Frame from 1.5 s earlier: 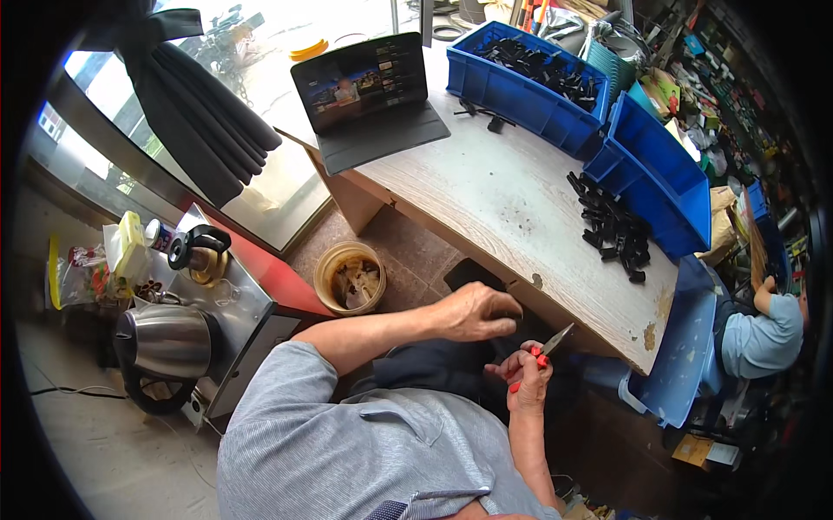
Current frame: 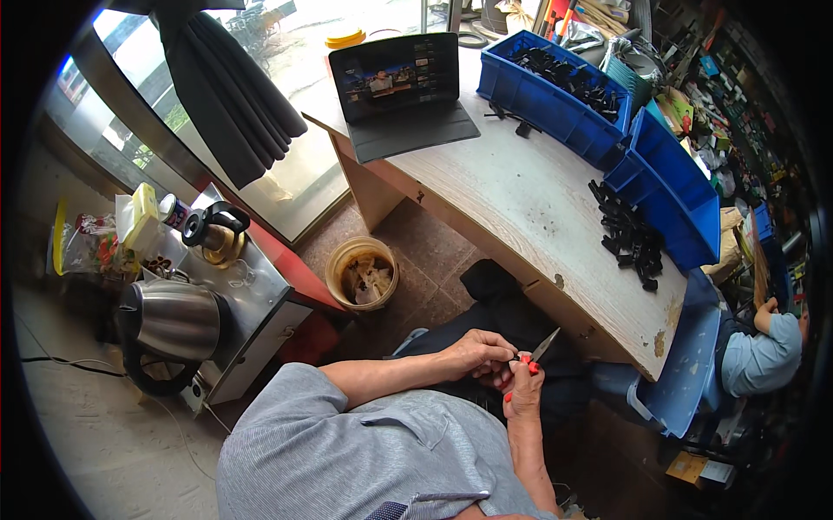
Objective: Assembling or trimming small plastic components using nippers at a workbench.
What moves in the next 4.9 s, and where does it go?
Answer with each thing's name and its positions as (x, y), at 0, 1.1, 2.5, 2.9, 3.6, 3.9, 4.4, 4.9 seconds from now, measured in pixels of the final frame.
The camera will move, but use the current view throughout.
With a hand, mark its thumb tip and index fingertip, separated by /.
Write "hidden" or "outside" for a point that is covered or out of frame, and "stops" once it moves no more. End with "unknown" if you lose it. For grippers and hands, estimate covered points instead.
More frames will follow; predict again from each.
red-handled needle-nose pliers: (531, 361) (543, 358) (520, 354) (516, 355) (516, 362) (513, 357) stops
small black plastic part: (510, 360) (514, 353) (527, 312) (531, 313) (529, 320) stops
left hand: (511, 351)/(514, 355) (508, 352)/(520, 346) (522, 319)/(523, 310) (527, 320)/(526, 312) (527, 326)/(526, 320) stops
right hand: (513, 360)/(514, 357) (531, 351)/(528, 354) (506, 359)/(503, 350) (501, 359)/(501, 347) (502, 358)/(494, 365) stops

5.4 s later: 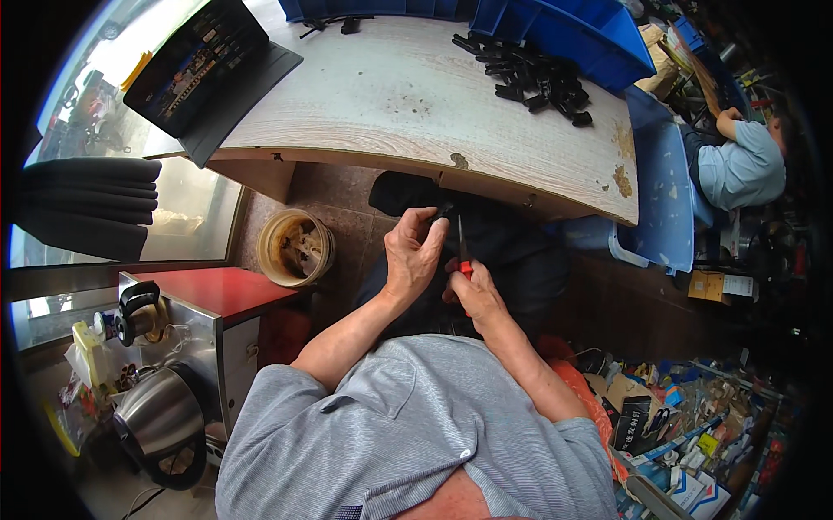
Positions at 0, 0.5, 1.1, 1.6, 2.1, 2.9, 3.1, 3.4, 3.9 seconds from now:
red-handled needle-nose pliers: (465, 263) (480, 259) (475, 259) (483, 261) (485, 263) (496, 255) stops
small black plastic part: (442, 211) (448, 218) (502, 164) hidden hidden hidden hidden hidden hidden
small black plastic part: (350, 26) (350, 26) (350, 26) (350, 26) (379, 40) (464, 245) (460, 248) (464, 252) (472, 256)
left hand: (441, 220)/(436, 212) (429, 213)/(436, 225) (492, 152)/(499, 161) (395, 39)/(385, 26) (378, 55)/(382, 45) (459, 232)/(458, 225) (452, 229)/(450, 231) (457, 242)/(454, 245) (464, 242)/(474, 244)
right hand: (454, 275)/(448, 267) (467, 264)/(459, 271) (462, 261)/(458, 273) (468, 262)/(466, 270) (472, 263)/(468, 271) (471, 260)/(471, 248) (464, 261)/(469, 249) (468, 262)/(474, 254) (472, 260)/(475, 255)

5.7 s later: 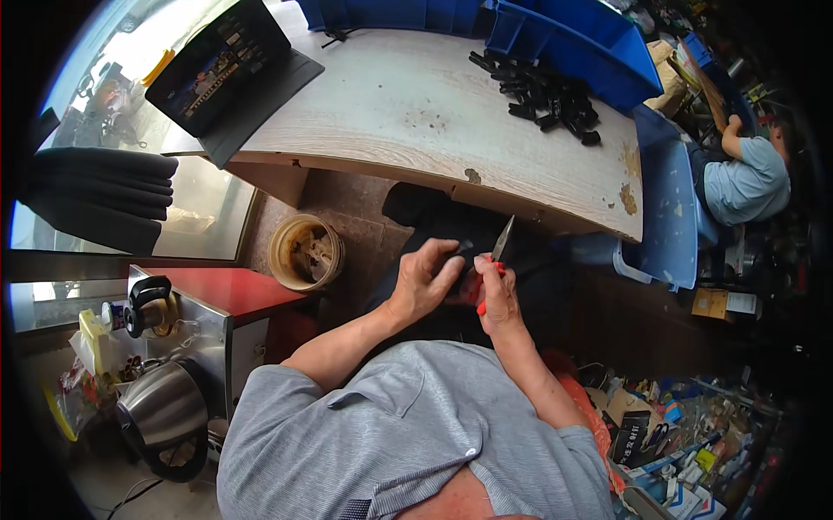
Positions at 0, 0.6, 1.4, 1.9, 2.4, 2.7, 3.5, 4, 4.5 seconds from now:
red-handled needle-nose pliers: (493, 261) (478, 272) (478, 270) (477, 272) (482, 276) (498, 268) (507, 273) (509, 260) (511, 261)
small black plastic part: (463, 248) (474, 219) (473, 222) (473, 222) (477, 230) (509, 193) (513, 133) stops
small black plastic part: (337, 35) (337, 35) (337, 35) (337, 35) (337, 35) (337, 35) (344, 38) (442, 144) (475, 257)
left hand: (459, 262)/(457, 246) (469, 228)/(468, 218) (471, 231)/(468, 223) (470, 233)/(467, 224) (476, 238)/(472, 227) (506, 203)/(499, 190) (362, 49)/(359, 38) (433, 144)/(436, 147) (466, 232)/(469, 239)
right hand: (477, 261)/(475, 267) (459, 279)/(458, 267) (461, 282)/(458, 271) (461, 280)/(458, 273) (467, 278)/(460, 286) (483, 278)/(479, 276) (493, 272)/(490, 275) (492, 261)/(488, 263) (492, 264)/(492, 253)

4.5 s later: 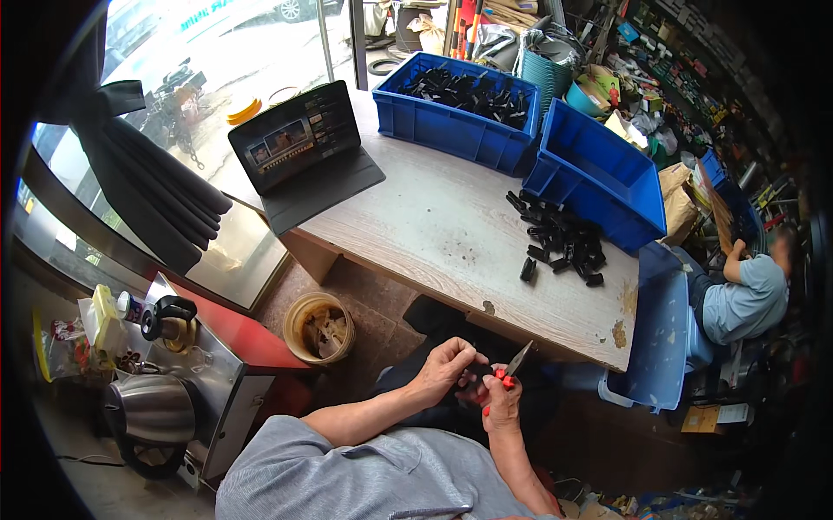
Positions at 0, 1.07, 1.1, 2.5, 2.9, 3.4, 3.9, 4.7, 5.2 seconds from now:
red-handled needle-nose pliers: (506, 377) (490, 384) (489, 386) (500, 371) (483, 378) (474, 379) (475, 383) (491, 383) (504, 381)
small black plastic part: (476, 370) (467, 386) (467, 388) (472, 363) (472, 343) (476, 335) (479, 338) (536, 271) hidden
left hand: (472, 348)/(473, 354) (473, 377)/(471, 385) (473, 378)/(471, 386) (465, 378)/(465, 361) (466, 350)/(468, 342) (472, 344)/(471, 336) (474, 347)/(473, 341) (526, 277)/(528, 266) (559, 261)/(562, 247)
right hand: (489, 378)/(491, 368) (473, 384)/(472, 392) (472, 384)/(472, 392) (488, 370)/(482, 378) (469, 384)/(466, 378) (459, 386)/(458, 374) (458, 388)/(456, 380) (477, 386)/(473, 384) (488, 383)/(485, 381)

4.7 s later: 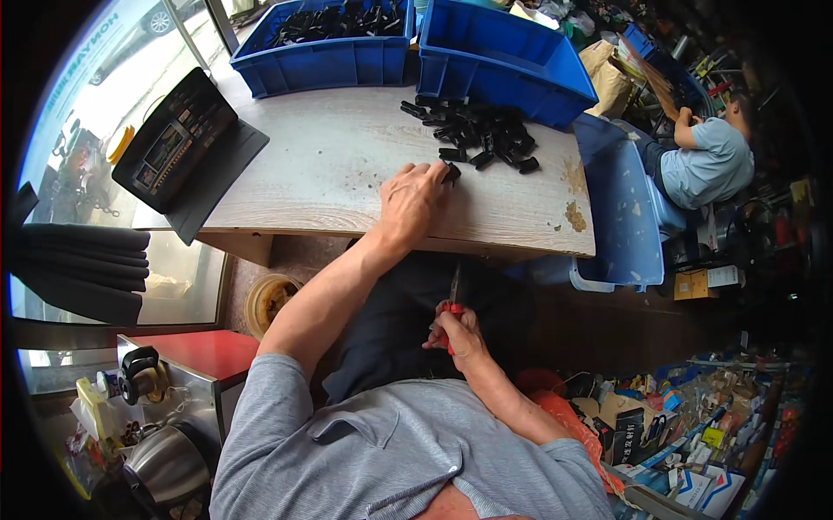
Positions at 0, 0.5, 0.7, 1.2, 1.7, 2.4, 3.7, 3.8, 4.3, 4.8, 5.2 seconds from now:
red-handled needle-nose pliers: (453, 305) (466, 300) (474, 292) (451, 247) (429, 193) (398, 118) (405, 117) stops
left hand: (447, 184)/(445, 171) (481, 155)/(480, 140) (493, 204)/(483, 180) (457, 234)/(448, 202) (342, 166)/(334, 158) (309, 47)/(277, 15) (329, 40)/(319, 16) (326, 41)/(320, 17) (324, 40)/(322, 20) (321, 43)/(322, 22) (317, 41)/(324, 23)
right hand: (439, 314)/(436, 313) (450, 307)/(447, 305) (458, 300)/(454, 297) (432, 274)/(428, 272) (418, 212)/(413, 209) (387, 130)/(380, 133) (393, 129)/(384, 130) stops

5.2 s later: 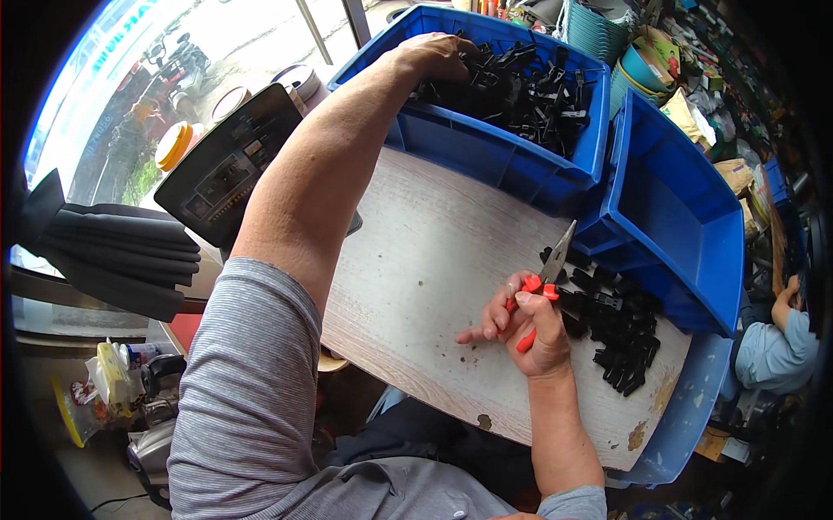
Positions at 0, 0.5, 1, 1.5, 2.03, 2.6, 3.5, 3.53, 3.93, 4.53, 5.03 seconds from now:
handful of black plastic parts: hidden hidden (470, 60) (466, 59) (463, 25) (457, 1) (410, 211) (409, 214) (418, 215) (420, 223) (420, 223)
left hand: (464, 80)/(478, 54) (467, 79)/(482, 51) (466, 76)/(481, 57) (464, 61)/(478, 45) (475, 27)/(479, 7) outside (424, 224)/(435, 188) (427, 229)/(435, 192) (445, 239)/(447, 198) (560, 127)/(569, 66) (539, 99)/(547, 64)

